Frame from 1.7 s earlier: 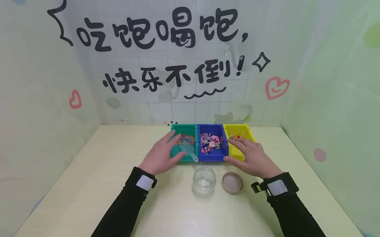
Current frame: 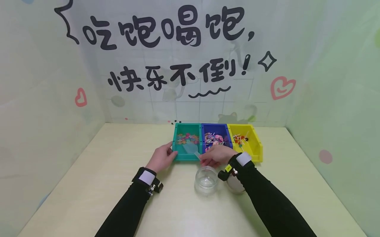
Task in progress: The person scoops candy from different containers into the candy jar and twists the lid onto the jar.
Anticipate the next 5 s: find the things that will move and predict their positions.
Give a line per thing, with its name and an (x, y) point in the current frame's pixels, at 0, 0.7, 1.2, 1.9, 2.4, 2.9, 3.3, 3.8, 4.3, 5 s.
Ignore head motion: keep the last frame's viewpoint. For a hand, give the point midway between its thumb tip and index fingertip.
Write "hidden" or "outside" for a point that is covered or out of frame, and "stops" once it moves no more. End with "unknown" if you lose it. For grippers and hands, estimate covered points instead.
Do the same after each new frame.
translucent plastic scoop: (192, 149) (191, 145) (192, 143) (194, 137) (193, 137) (192, 138) (189, 137) (186, 141) (189, 141) (193, 136)
right hand: (198, 160) (199, 145) (192, 144) (193, 140) (195, 137) (195, 141) (195, 141) (193, 144) (198, 141) (203, 141)

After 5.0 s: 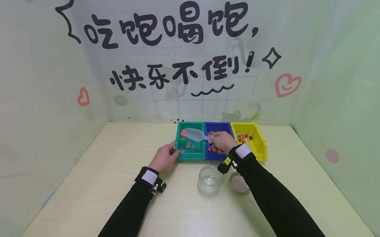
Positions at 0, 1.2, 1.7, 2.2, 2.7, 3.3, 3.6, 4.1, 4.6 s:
translucent plastic scoop: (196, 135) (212, 129) (218, 129) (225, 129) (233, 135) (238, 151) (236, 160) (232, 164) (230, 163)
left hand: (177, 144) (174, 139) (186, 146) (200, 164) (206, 175) stops
right hand: (206, 140) (224, 135) (233, 134) (242, 133) (250, 138) (254, 150) (252, 155) (249, 157) (246, 159)

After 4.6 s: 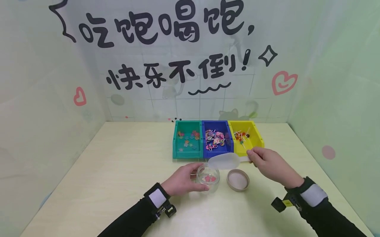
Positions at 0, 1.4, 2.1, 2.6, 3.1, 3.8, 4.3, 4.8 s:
translucent plastic scoop: (227, 161) (234, 128) (237, 121) (235, 122) (230, 132) (222, 142) (219, 140) (218, 140)
left hand: (204, 173) (191, 149) (175, 133) (174, 137) stops
right hand: (243, 157) (246, 144) (248, 135) (245, 134) (236, 136) (226, 140) (221, 147) (219, 145)

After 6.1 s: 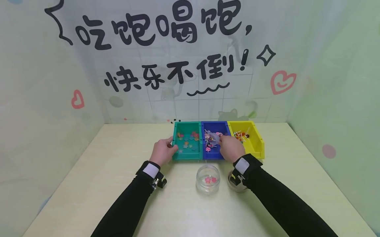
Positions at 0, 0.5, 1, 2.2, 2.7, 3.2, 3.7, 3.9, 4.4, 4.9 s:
translucent plastic scoop: (214, 138) (214, 138) (215, 138) (223, 133) (229, 131) (233, 130) (239, 130) (242, 130) (242, 138) (236, 154)
left hand: (173, 140) (173, 140) (173, 140) (174, 141) (170, 138) (178, 143) (195, 160) (201, 168) (204, 174) (204, 174)
right hand: (216, 141) (215, 142) (218, 142) (229, 141) (237, 138) (245, 135) (252, 133) (254, 133) (257, 137) (250, 149)

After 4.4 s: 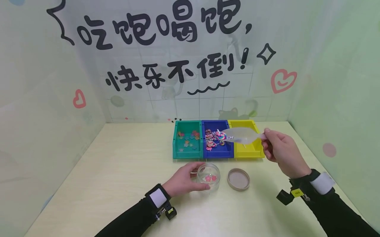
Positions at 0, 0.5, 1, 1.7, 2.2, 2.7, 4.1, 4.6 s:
translucent plastic scoop: (242, 136) (236, 152) (230, 158) (230, 158) (228, 160) (228, 159) (238, 130) (247, 120)
left hand: (204, 172) (204, 172) (204, 172) (205, 172) (205, 172) (205, 172) (188, 143) (177, 138)
right hand: (257, 135) (250, 147) (241, 150) (241, 150) (240, 151) (241, 150) (251, 139) (259, 131)

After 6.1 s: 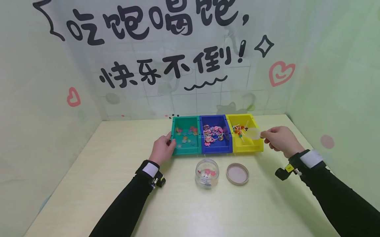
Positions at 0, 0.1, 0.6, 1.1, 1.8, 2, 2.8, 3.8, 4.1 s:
translucent plastic scoop: (252, 134) (252, 135) (247, 135) (241, 134) (239, 136) (240, 135) (250, 131) (255, 126) (257, 125)
right hand: (256, 136) (255, 138) (248, 142) (242, 140) (241, 139) (242, 136) (256, 137) (264, 134) (264, 133)

